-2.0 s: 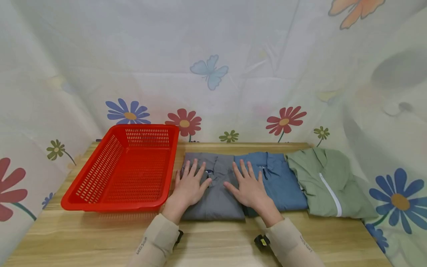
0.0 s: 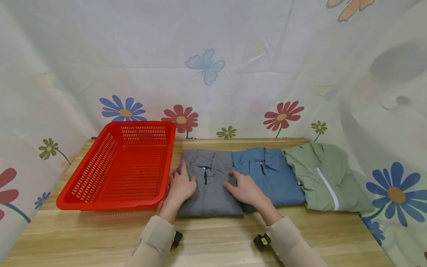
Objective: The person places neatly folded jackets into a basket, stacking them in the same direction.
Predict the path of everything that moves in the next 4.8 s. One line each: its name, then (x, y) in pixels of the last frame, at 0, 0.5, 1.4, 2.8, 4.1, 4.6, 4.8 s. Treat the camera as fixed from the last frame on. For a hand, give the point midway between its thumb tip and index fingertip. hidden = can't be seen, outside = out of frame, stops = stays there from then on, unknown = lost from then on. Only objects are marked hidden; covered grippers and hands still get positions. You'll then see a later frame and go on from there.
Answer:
gray folded jacket: (209, 182) (209, 182) (210, 184) (215, 186) (207, 177) (195, 173) (190, 171)
left hand: (186, 167) (185, 167) (188, 166) (191, 171) (182, 158) (168, 155) (164, 153)
right hand: (222, 176) (221, 172) (222, 170) (225, 174) (219, 162) (207, 157) (203, 154)

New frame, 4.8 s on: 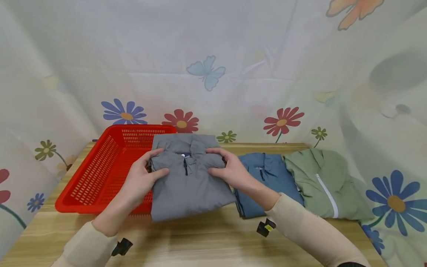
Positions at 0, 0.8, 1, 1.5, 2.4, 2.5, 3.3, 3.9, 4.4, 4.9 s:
gray folded jacket: (189, 175) (166, 171) (160, 170) (148, 168) (131, 167) (129, 167) (134, 176) stops
left hand: (163, 157) (146, 152) (141, 151) (131, 152) (115, 150) (114, 151) (105, 145) (111, 146) (137, 148) (160, 162)
right hand: (202, 159) (182, 154) (176, 154) (165, 152) (150, 153) (149, 154) (150, 150) (161, 152) (179, 163) (195, 174)

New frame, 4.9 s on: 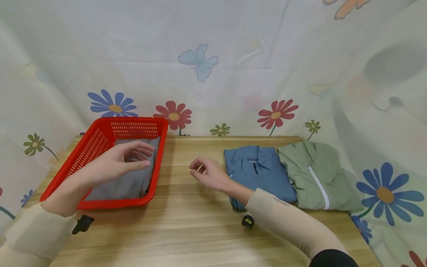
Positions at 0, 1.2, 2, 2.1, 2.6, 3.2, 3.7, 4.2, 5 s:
blue folded jacket: (259, 176) (257, 176) (251, 176) (247, 176) (231, 177) (231, 177) (231, 176) (231, 177) (228, 178)
left hand: (151, 157) (196, 190) (203, 184) (203, 183) (199, 178) (201, 173) (203, 171) (204, 168) (203, 165)
right hand: (188, 169) (251, 168) (244, 172) (241, 171) (231, 171) (249, 172) (245, 170) (244, 168) (242, 168)

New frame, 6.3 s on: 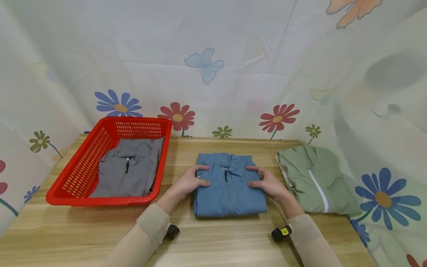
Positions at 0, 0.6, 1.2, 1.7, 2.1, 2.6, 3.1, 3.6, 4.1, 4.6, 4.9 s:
blue folded jacket: (228, 184) (227, 182) (221, 176) (209, 169) (199, 164) (186, 163) (173, 160) (159, 158) (144, 157) (130, 158) (122, 160)
left hand: (206, 175) (205, 172) (197, 165) (186, 158) (175, 154) (161, 152) (149, 150) (136, 148) (122, 146) (110, 148) (103, 148)
right hand: (242, 174) (240, 172) (236, 165) (226, 157) (217, 152) (204, 149) (193, 146) (180, 142) (167, 142) (154, 144) (148, 145)

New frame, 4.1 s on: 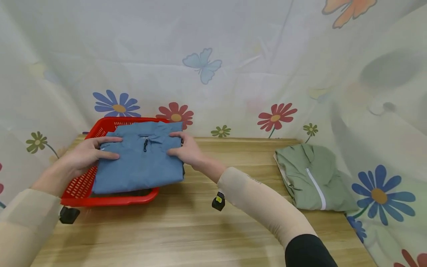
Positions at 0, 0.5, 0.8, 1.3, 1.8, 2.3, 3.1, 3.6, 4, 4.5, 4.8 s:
blue folded jacket: (143, 157) (129, 159) (121, 160) (118, 162) (123, 165) stops
left hand: (121, 147) (109, 148) (102, 148) (98, 150) (91, 141) (94, 144) (123, 152) (152, 162) (166, 170) (175, 173) (180, 175)
right hand: (166, 142) (153, 144) (147, 145) (144, 148) (152, 146) (159, 148) (182, 169) (204, 173) (238, 160) (274, 148) (290, 150)

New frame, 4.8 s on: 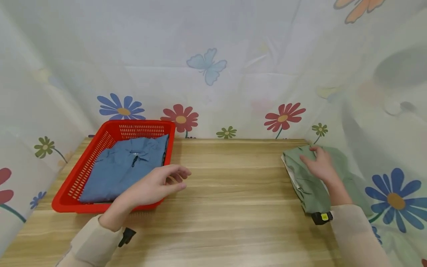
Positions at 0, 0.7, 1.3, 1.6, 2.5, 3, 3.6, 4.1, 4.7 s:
green folded jacket: (324, 181) (323, 180) (312, 178) (301, 176) (272, 174) (254, 175) (240, 176) stops
left hand: (186, 179) (193, 186) (203, 192) (210, 195) (213, 196) (213, 193) (206, 183) (206, 173) (207, 165)
right hand: (299, 151) (298, 168) (283, 169) (274, 168) (245, 165) (229, 165) (219, 165) (243, 160) (256, 165)

